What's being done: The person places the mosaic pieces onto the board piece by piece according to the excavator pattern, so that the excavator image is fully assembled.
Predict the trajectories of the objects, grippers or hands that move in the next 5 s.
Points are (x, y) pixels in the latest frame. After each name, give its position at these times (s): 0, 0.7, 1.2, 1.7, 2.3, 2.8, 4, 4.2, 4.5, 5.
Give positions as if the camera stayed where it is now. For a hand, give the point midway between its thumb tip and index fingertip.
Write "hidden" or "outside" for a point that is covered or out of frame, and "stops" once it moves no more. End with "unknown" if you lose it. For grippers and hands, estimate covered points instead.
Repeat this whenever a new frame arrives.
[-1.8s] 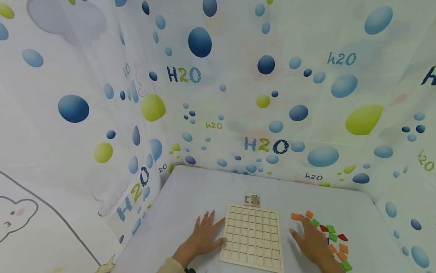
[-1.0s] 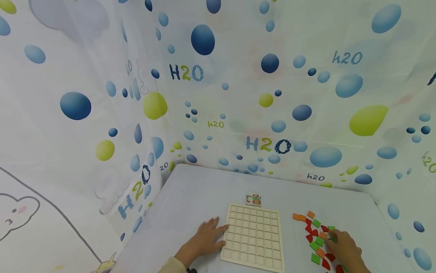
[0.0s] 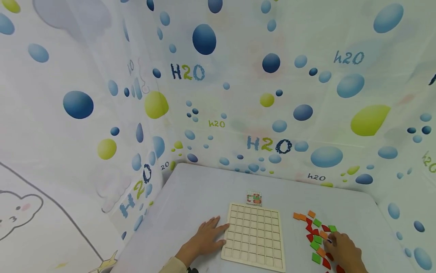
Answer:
small dark blue mosaic piece: (329, 240) (329, 239) (326, 240) (325, 240) (323, 233) (286, 225) (277, 227) stops
right hand: (321, 244) (322, 243) (321, 246) (319, 245) (316, 236) (279, 227) (270, 228) stops

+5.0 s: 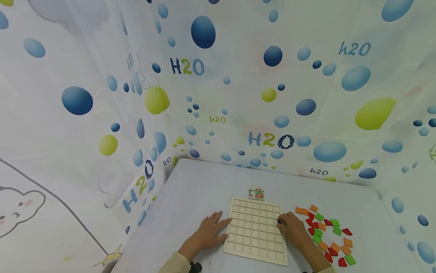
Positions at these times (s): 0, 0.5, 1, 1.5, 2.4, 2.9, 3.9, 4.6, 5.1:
orange square mosaic piece: (299, 210) (299, 210) (299, 210) (299, 210) (293, 213) (291, 219) (278, 229) stops
right hand: (272, 223) (272, 223) (273, 222) (295, 211) (288, 213) (286, 219) (271, 229) stops

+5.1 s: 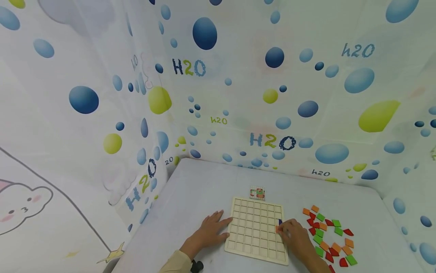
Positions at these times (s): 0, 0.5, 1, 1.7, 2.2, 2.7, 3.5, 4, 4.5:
red quarter-circle mosaic piece: (311, 221) (311, 221) (310, 222) (302, 224) (300, 226) (295, 237) (281, 237) stops
right hand: (274, 231) (301, 222) (303, 223) (296, 224) (294, 228) (288, 238) (274, 239) stops

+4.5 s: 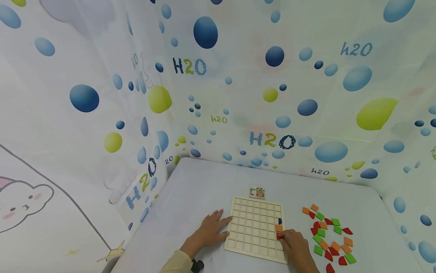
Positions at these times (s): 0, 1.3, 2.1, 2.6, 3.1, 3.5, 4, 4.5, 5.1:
red quarter-circle mosaic piece: (312, 215) (312, 215) (312, 215) (310, 217) (306, 219) (300, 221) (297, 223) (297, 225) (295, 235)
right hand: (274, 239) (288, 228) (309, 218) (306, 218) (299, 219) (292, 222) (289, 224) (291, 227) (287, 239)

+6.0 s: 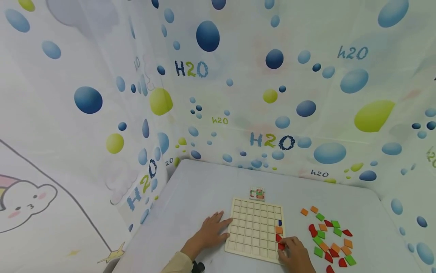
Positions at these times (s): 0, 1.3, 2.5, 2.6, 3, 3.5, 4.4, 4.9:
red quarter-circle mosaic piece: (312, 227) (312, 227) (312, 227) (312, 227) (312, 227) (312, 227) (302, 223) (300, 220)
right hand: (273, 248) (274, 248) (298, 214) (303, 210) (318, 216) (306, 219) (295, 224) (294, 222)

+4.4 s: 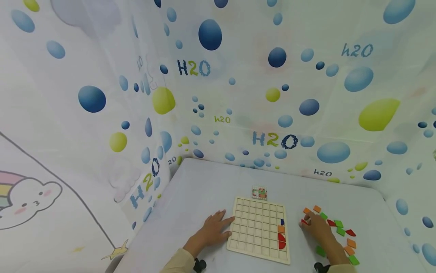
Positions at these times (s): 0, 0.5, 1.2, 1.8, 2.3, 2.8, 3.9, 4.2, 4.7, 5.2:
red quarter-circle mosaic piece: (305, 222) (303, 220) (296, 214) (278, 213) (274, 214) stops
right hand: (297, 223) (297, 221) (291, 216) (272, 213) (268, 214) (268, 213) (274, 212) (294, 207) (301, 211) (300, 211)

